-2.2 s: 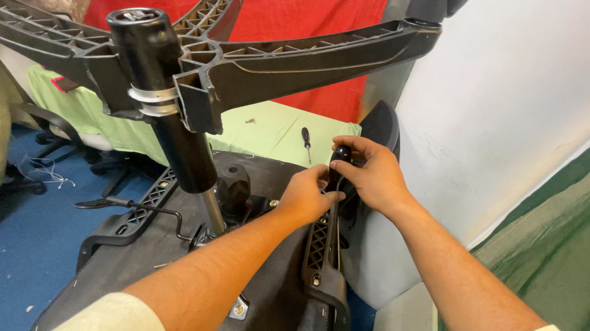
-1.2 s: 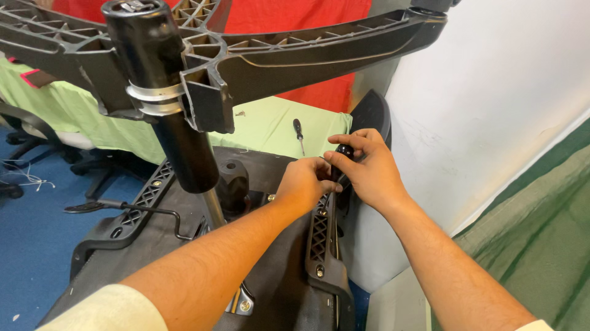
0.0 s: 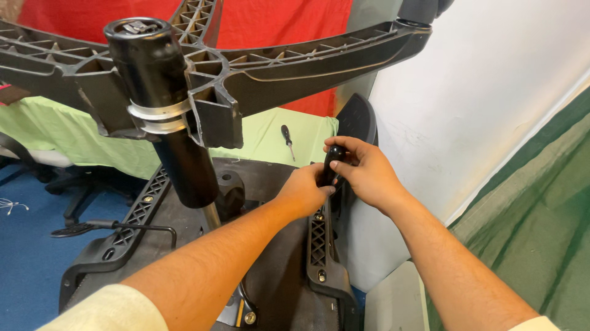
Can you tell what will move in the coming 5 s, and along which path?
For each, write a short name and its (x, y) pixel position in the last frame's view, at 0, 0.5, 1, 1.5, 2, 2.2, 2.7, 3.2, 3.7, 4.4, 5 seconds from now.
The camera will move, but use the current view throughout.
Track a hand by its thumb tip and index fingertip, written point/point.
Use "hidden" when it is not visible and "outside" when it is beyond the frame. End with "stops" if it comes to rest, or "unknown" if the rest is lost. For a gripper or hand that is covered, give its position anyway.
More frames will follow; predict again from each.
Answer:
large black-handled screwdriver: (329, 174) (330, 173) (333, 176) (329, 172) (330, 174) (333, 175) (333, 173) (330, 175) (336, 175) (339, 175) (342, 178)

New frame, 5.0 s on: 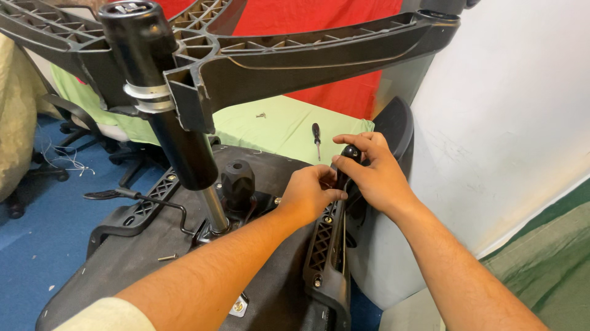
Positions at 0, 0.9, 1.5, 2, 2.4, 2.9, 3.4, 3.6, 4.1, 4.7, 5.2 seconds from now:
left hand: (343, 198)/(334, 185) (342, 202)/(328, 187) (340, 195)/(328, 184) (339, 195)/(335, 182) (339, 188)/(343, 172) (338, 194)/(333, 178) (340, 197)/(330, 183) (340, 191)/(337, 172) (338, 195)/(328, 182) (339, 194)/(328, 182) (339, 194)/(335, 181)
right hand: (336, 160)/(334, 141) (338, 163)/(343, 136) (333, 162)/(341, 136) (327, 162)/(330, 146) (344, 163)/(333, 147) (334, 164)/(335, 140) (327, 166)/(339, 137) (332, 162)/(331, 143) (333, 162)/(344, 131) (329, 159)/(339, 134) (326, 157)/(328, 143)

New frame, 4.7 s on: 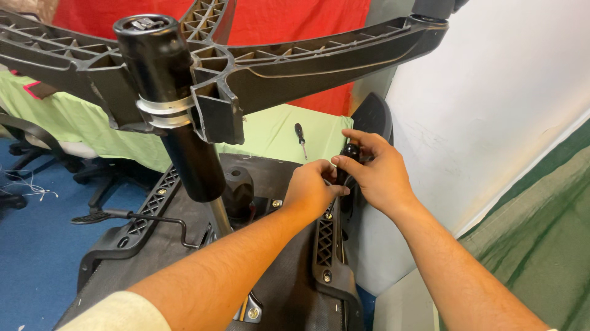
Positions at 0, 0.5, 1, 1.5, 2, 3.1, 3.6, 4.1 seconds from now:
right hand: (337, 160)/(343, 135) (334, 159)/(334, 145) (343, 164)/(331, 144) (342, 158)/(343, 134) (338, 155)/(339, 140) (342, 158)/(328, 144) (337, 166)/(335, 138) (334, 158)/(338, 142)

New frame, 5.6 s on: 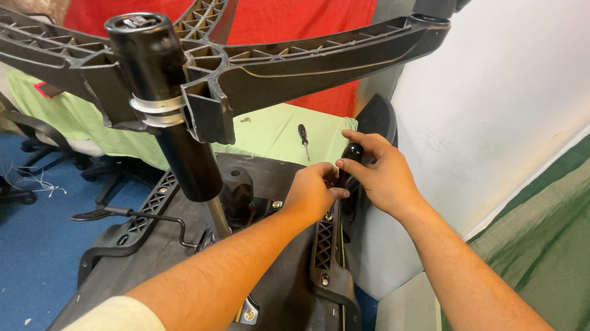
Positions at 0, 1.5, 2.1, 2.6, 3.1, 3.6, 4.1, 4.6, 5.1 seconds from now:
left hand: (346, 194)/(341, 182) (347, 195)/(335, 181) (343, 194)/(332, 179) (351, 200)/(341, 187) (346, 192)/(341, 181) (346, 188)/(343, 171) (347, 198)/(331, 186) (345, 192)/(343, 181) (307, 207)/(305, 192)
right hand: (342, 164)/(343, 135) (346, 161)/(338, 142) (344, 159)/(345, 134) (336, 162)/(335, 144) (344, 157)/(340, 142) (350, 161)/(339, 143) (339, 165)/(340, 134) (335, 161)/(335, 143) (345, 165)/(337, 142)

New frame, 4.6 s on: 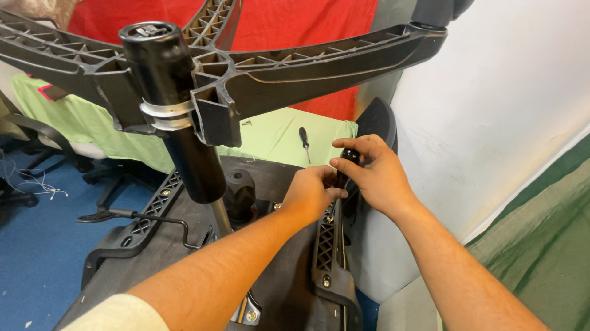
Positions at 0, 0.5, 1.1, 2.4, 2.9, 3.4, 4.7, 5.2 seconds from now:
large black-handled screwdriver: (342, 177) (340, 176) (344, 175) (344, 177) (345, 178) (358, 191) (340, 202) (334, 202)
brass-coloured bolt: (329, 219) (329, 219) (329, 219) (329, 219) (327, 216) (329, 220) (268, 272) (254, 274)
left hand: (344, 194)/(342, 184) (306, 210)/(305, 194) (310, 220)/(309, 204) (346, 192)/(338, 182) (320, 215)/(325, 201) (330, 219)/(332, 213) (269, 277)/(266, 269) (254, 280)/(251, 271)
right hand: (334, 164)/(335, 146) (345, 167)/(337, 145) (350, 163)/(343, 145) (345, 159)/(339, 145) (352, 170)/(347, 145) (363, 175)/(369, 158) (357, 182)/(365, 172) (350, 181)/(359, 171)

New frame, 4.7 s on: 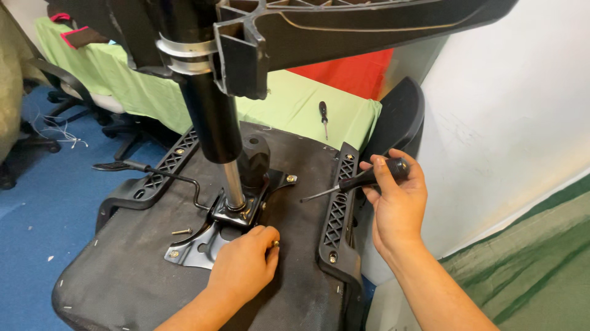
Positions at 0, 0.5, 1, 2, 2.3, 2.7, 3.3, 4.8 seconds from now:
large black-handled screwdriver: (360, 180) (353, 179) (374, 188) (388, 146) (392, 131) (394, 124) (391, 120) (370, 117)
brass-coloured bolt: (276, 243) (262, 243) hidden hidden hidden hidden hidden hidden
left hand: (276, 249)/(274, 240) (261, 249)/(260, 240) (286, 226)/(286, 229) (319, 230)/(318, 202) (333, 233)/(331, 182) (334, 249)/(334, 188) stops
right hand: (381, 160)/(390, 152) (373, 159)/(384, 149) (406, 153)/(418, 147) (398, 115)/(423, 113) (402, 108)/(426, 104) (401, 103)/(425, 96) (397, 98)/(421, 92) (367, 88)/(378, 78)

